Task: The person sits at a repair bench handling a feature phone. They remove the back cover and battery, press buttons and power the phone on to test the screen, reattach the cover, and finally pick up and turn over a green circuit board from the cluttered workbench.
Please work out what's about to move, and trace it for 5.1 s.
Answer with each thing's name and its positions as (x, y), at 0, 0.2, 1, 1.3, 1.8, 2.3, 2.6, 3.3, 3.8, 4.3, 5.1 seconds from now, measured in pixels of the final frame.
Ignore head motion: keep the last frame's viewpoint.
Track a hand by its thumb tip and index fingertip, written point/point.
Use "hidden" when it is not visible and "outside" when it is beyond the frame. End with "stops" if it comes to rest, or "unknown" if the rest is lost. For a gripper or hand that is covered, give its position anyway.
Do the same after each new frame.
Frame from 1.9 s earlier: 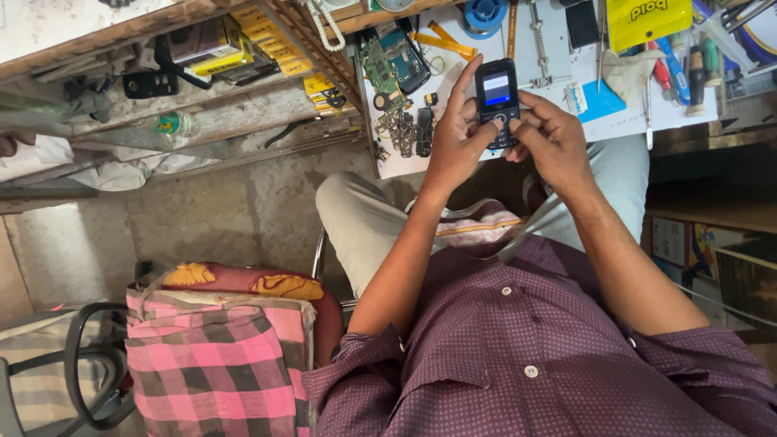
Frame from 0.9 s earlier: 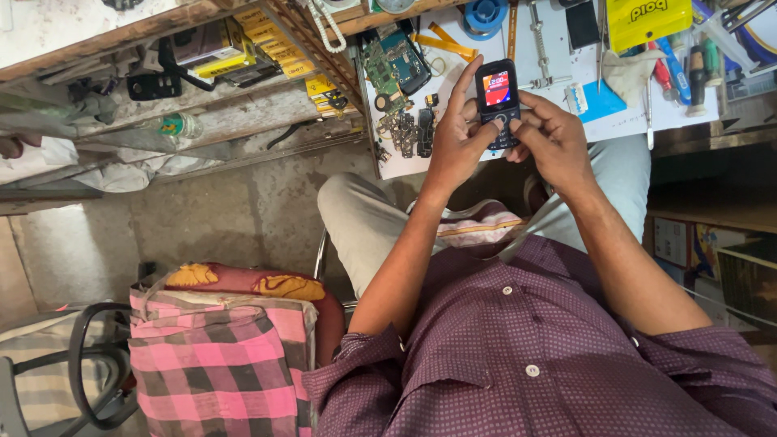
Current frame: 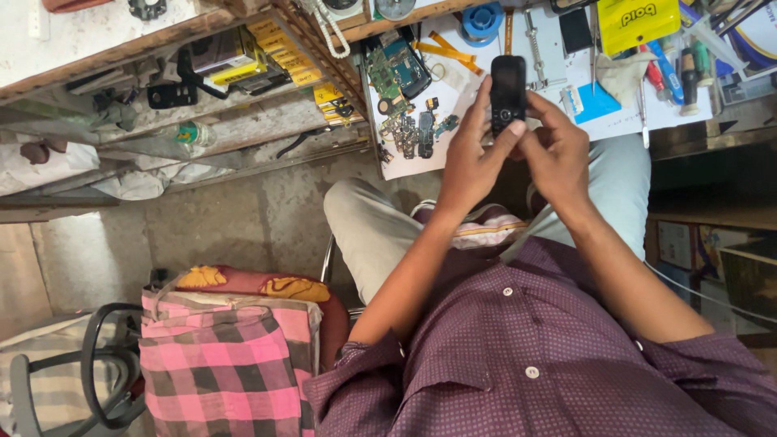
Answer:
black feature phone: (507, 97) (485, 107) (472, 121) (451, 93) (443, 55) stops
green circuit board with gold keypad contacts: (382, 78) (382, 78) (382, 78) (382, 78) (382, 78) (382, 78) (382, 78) (367, 70) (425, 103) (508, 143) (506, 146)
left hand: (516, 127)/(484, 77) (509, 129)/(486, 89) (473, 140)/(464, 113) (462, 121)/(431, 86) (453, 81)/(422, 57) (444, 90)/(430, 78) (396, 86)/(376, 80) (366, 88)/(361, 82) (404, 111)/(410, 101) (482, 148)/(487, 135) (496, 151)/(503, 126)
right hand: (519, 128)/(526, 92) (500, 150)/(499, 115) (507, 220)/(500, 204) (492, 228)/(487, 213) (493, 219)/(484, 202) (494, 219)/(487, 204) (494, 218)/(485, 202) (491, 216)/(483, 200) (494, 219)/(491, 214) (525, 133)/(524, 103) (521, 135)/(516, 118)

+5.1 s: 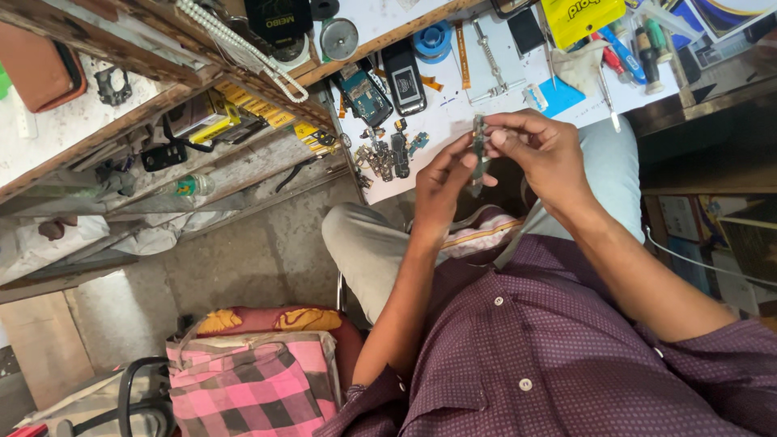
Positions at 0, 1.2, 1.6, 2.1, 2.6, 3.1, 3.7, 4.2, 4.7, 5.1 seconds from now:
left hand: (474, 157)/(479, 131) (477, 163)/(481, 135) (483, 166)/(488, 137) (485, 165)/(486, 137) (467, 155)/(481, 136) (477, 145)/(471, 131) (478, 152)/(470, 141) (477, 153)/(470, 147) stops
right hand: (496, 138)/(489, 122) (492, 144)/(494, 128) (496, 138)/(502, 132) (497, 137)/(502, 129) (499, 140)/(502, 108) (492, 150)/(493, 119) (492, 165)/(485, 133) (489, 169)/(481, 138) (492, 164)/(485, 134) (489, 170)/(480, 140)

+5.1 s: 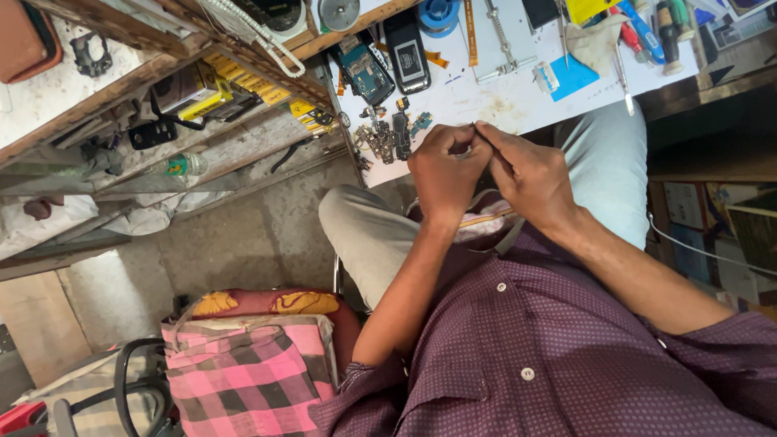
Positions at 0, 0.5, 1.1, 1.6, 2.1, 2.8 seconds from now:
left hand: (479, 138)/(472, 130) (472, 138)/(473, 128) (463, 137)/(469, 128) (484, 138)/(469, 122) (474, 136)/(457, 111) (469, 138)/(469, 126)
right hand: (493, 154)/(485, 122) (497, 141)/(496, 109) (504, 137)/(500, 108) (503, 139)/(498, 112) (506, 135)/(501, 108) (506, 133)/(501, 108)

